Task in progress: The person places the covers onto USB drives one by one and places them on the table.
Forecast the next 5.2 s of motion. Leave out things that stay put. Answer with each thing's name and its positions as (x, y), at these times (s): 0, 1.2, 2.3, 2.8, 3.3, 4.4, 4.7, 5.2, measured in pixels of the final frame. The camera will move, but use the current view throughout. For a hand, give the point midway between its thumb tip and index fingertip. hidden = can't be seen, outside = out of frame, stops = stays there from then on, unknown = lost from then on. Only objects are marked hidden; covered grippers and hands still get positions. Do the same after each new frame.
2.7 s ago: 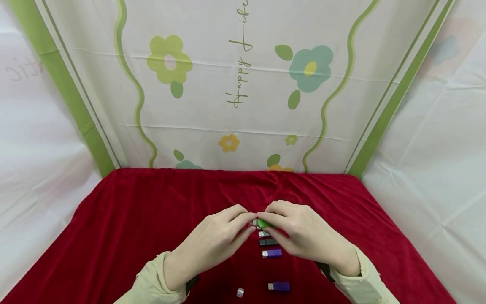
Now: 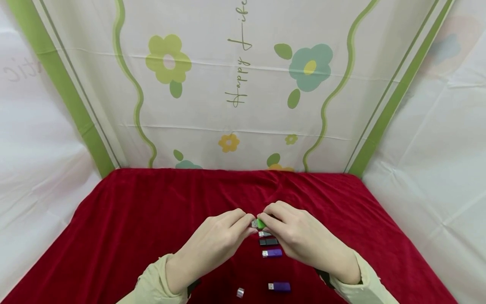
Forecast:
green USB drive: (262, 224) (264, 228) (272, 259) (272, 263) hidden hidden (277, 265) (277, 265)
dark purple USB drive: (279, 286) (279, 286) (279, 286) (279, 286) (274, 286) (272, 266) (274, 232) (276, 221)
clear plastic USB cap: (254, 224) (255, 228) (266, 259) (266, 262) stops
left hand: (254, 231) (254, 234) (245, 235) (244, 240) (244, 243) (240, 253) (242, 264) (240, 294)
right hand: (265, 226) (264, 233) (277, 264) (279, 267) (276, 286) (281, 269) (281, 237) (279, 226)

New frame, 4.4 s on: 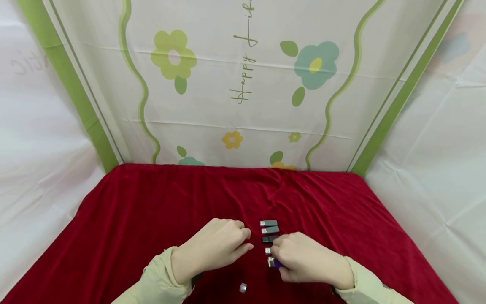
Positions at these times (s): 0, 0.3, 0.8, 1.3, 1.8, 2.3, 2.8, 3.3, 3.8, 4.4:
dark purple USB drive: (276, 263) (279, 228) (282, 218) (285, 220) (283, 219) (284, 217) (283, 216) (281, 217) (276, 219) (272, 222)
clear plastic USB cap: (243, 288) (243, 288) hidden hidden hidden hidden (253, 239) (253, 217) (255, 217) (259, 222)
left hand: (245, 250) (246, 260) (243, 289) (245, 288) (245, 292) (245, 273) (249, 242) (252, 221) (254, 220) (258, 226)
right hand: (284, 266) (285, 234) (284, 223) (287, 224) (284, 224) (285, 222) (284, 222) (283, 222) (277, 225) (274, 227)

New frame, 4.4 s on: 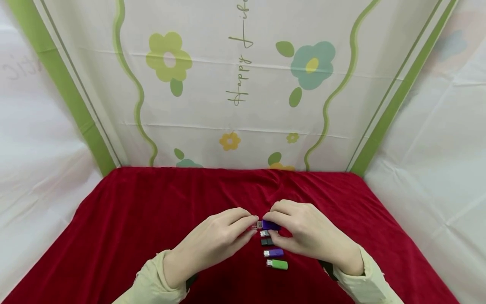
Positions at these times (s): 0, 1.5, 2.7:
dark purple USB drive: (268, 225) (260, 220) (276, 278)
clear plastic USB cap: (254, 225) (254, 220) (270, 277)
right hand: (270, 229) (263, 224) (282, 285)

